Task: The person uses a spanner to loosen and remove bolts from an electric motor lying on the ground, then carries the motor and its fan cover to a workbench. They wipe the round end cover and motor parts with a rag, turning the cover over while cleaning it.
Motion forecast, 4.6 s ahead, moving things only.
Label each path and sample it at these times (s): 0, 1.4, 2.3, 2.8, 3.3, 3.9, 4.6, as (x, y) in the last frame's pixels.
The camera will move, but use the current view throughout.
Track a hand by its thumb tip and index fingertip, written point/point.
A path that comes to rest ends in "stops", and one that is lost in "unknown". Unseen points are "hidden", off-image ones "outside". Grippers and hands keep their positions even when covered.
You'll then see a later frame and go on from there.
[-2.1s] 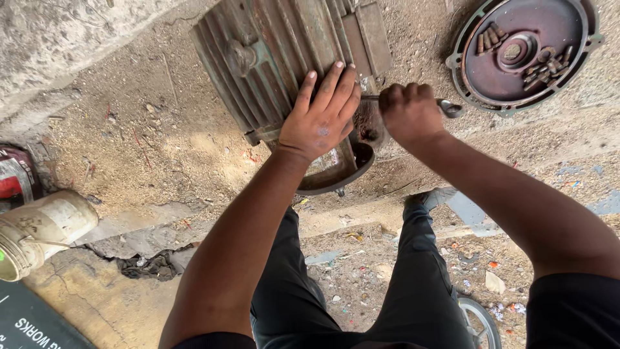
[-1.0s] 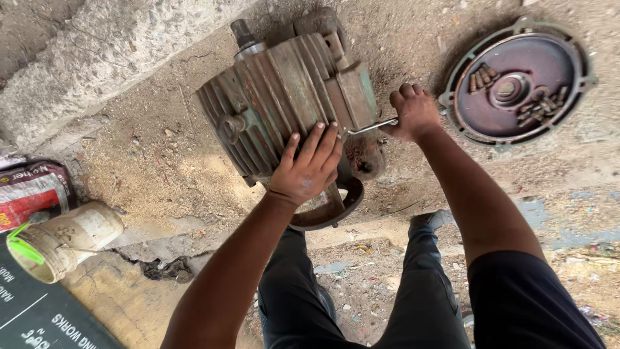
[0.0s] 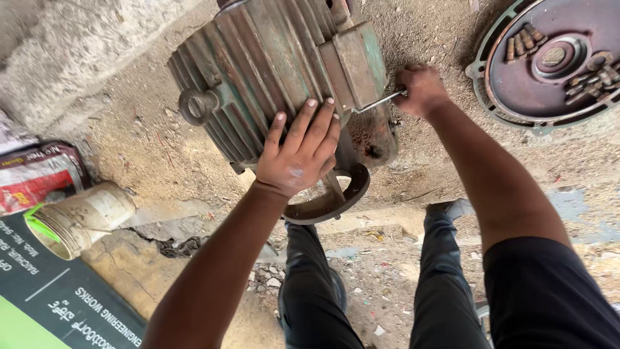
steel ring spanner: (386, 99) (407, 134) (398, 118) (411, 105) (416, 107) (416, 109) (409, 109)
finned electric motor: (275, 87) (285, 96) (282, 94) (282, 92) (282, 94) (281, 93) (275, 89)
left hand: (332, 144)/(331, 116) (354, 147)/(352, 110) (338, 143)/(340, 113) (340, 147)/(339, 119) (341, 146)/(340, 121) (344, 144)/(340, 124) (342, 143)/(339, 128)
right hand: (391, 94)/(395, 87) (408, 150)/(419, 140) (405, 127)/(409, 125) (435, 91)/(447, 87) (440, 94)/(449, 90) (431, 104)/(445, 92) (421, 92)/(437, 85)

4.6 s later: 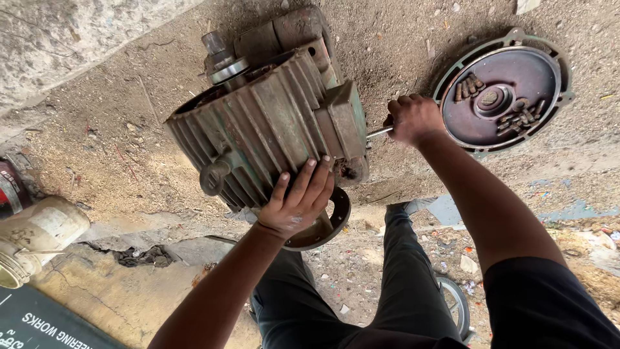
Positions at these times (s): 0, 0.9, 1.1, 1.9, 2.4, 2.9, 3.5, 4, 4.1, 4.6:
steel ring spanner: (376, 133) (375, 127) (376, 130) (375, 133) (376, 132) (375, 132) (363, 128) (395, 192) (395, 202) (386, 213)
finned electric motor: (265, 136) (267, 136) (265, 135) (265, 140) (267, 138) (264, 132) (267, 134) (264, 132) (261, 128) (264, 117)
left hand: (329, 184)/(325, 170) (325, 180)/(321, 141) (325, 179)/(319, 143) (327, 180)/(326, 162) (323, 175)/(323, 151) (317, 180)/(319, 149) (315, 182)/(313, 134) (328, 195)/(319, 125) (320, 200)/(323, 130) (330, 165)/(331, 119)
right hand: (386, 120)/(399, 113) (391, 126)/(403, 116) (391, 127)/(403, 116) (387, 121)/(398, 113) (387, 122)/(398, 115) (376, 118)/(391, 111) (364, 136)/(377, 121) (402, 195)/(408, 192) (405, 208)/(407, 204) (395, 214)/(404, 221)

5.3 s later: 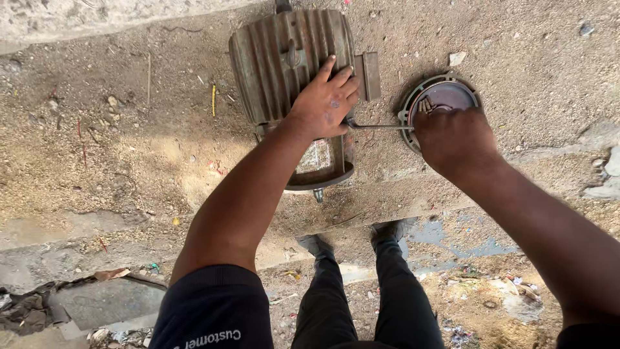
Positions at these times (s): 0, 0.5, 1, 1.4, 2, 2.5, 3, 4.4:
steel ring spanner: (405, 127) (412, 131) (404, 136) (386, 139) (375, 139) (376, 141) (375, 138) (370, 131)
left hand: (344, 130)/(354, 89) (344, 137)/(350, 97) (342, 143)/(351, 100) (337, 148)/(345, 104) (326, 148)/(337, 106) (329, 153)/(338, 109) (331, 152)/(339, 109) (331, 144)/(336, 101)
right hand: (427, 131)/(430, 128) (439, 125)/(450, 121) (422, 131)/(435, 127) (405, 135)/(412, 129) (389, 137)/(398, 134) (390, 133)/(396, 131) (390, 133)/(392, 130) (381, 129)/(380, 116)

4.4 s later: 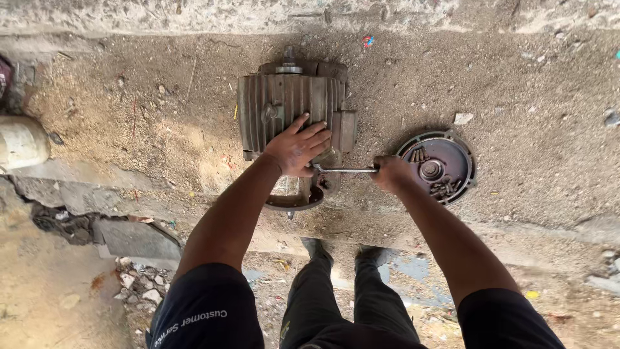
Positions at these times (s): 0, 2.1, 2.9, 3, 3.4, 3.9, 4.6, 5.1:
steel ring spanner: (358, 171) (274, 289) (254, 273) (249, 261) (244, 182) (266, 162) (272, 158) (271, 156)
finned electric motor: (292, 126) (216, 144) stops
left hand: (313, 176)/(327, 141) (246, 261)/(255, 258) (241, 265)/(238, 251) (239, 257)/(234, 240) (238, 194)/(236, 194) (254, 169)/(254, 166) (253, 163)/(257, 156) (253, 161)/(259, 153)
right hand: (367, 171)/(371, 159) outside (252, 281)/(254, 278) (242, 263)/(239, 265) (242, 174)/(235, 178) (283, 161)/(273, 155) (284, 159)/(287, 156) (279, 157)/(281, 157)

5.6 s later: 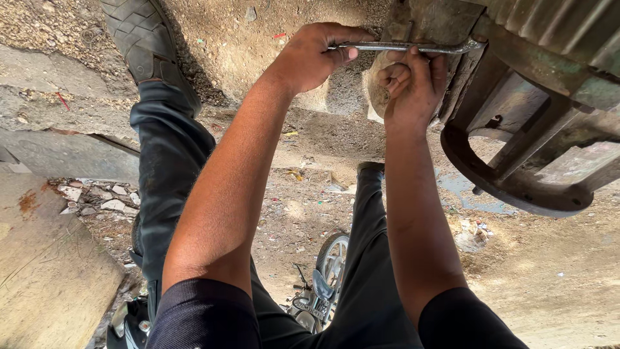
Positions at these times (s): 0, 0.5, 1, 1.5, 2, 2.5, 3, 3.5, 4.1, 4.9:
steel ring spanner: (401, 47) (408, 34) (407, 45) (406, 47) (521, 94) (526, 101) (433, 119) (399, 25) (403, 35) outside
left hand: (358, 53)/(369, 34) (365, 28)/(361, 21) (363, 47)/(356, 39) (375, 39)/(349, 44) (590, 153)/(571, 123) (523, 111)/(533, 96) (446, 70)/(455, 46) (467, 34)/(472, 19) (463, 39)/(477, 26) (467, 17)/(477, 9)
right hand: (417, 50)/(419, 46) (431, 40)/(424, 32) (439, 36)/(434, 38) (438, 40)/(429, 39) (528, 149)/(565, 122) (530, 133)/(565, 122) (410, 160)/(414, 153) (349, 29)/(349, 26) (354, 31)/(355, 34) (381, 12)/outside

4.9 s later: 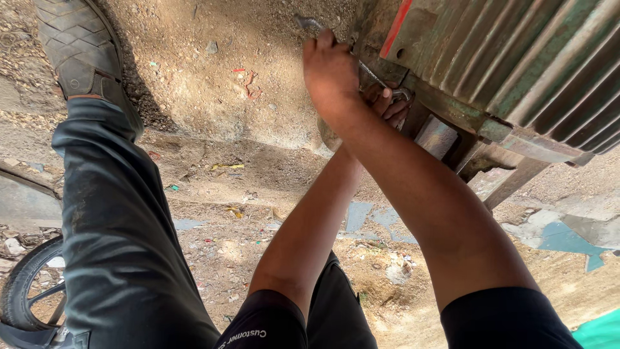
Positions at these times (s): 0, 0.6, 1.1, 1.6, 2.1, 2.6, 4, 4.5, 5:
steel ring spanner: (356, 61) (353, 77) (342, 78) (334, 81) (333, 77) (336, 81) (363, 102) (367, 101) (371, 106)
finned electric motor: (506, 74) (506, 74) (506, 74) (506, 74) (544, 54) (530, 47) (539, 70) stops
left hand: (393, 78)/(398, 74) (394, 80)/(398, 76) (394, 85)/(393, 77) (380, 80)/(375, 60) (244, 66)/(269, 55) (254, 62)/(272, 70) (291, 90)/(315, 102) (290, 61)/(347, 67) (336, 26)/(385, 78)
right hand: (326, 66)/(324, 43) (328, 74)/(327, 56) (322, 84)/(316, 68) (357, 105)/(359, 52) (517, 79)/(544, 59) (511, 80)/(537, 54) (441, 53)/outside (437, 54)/outside (436, 65)/(466, 2)

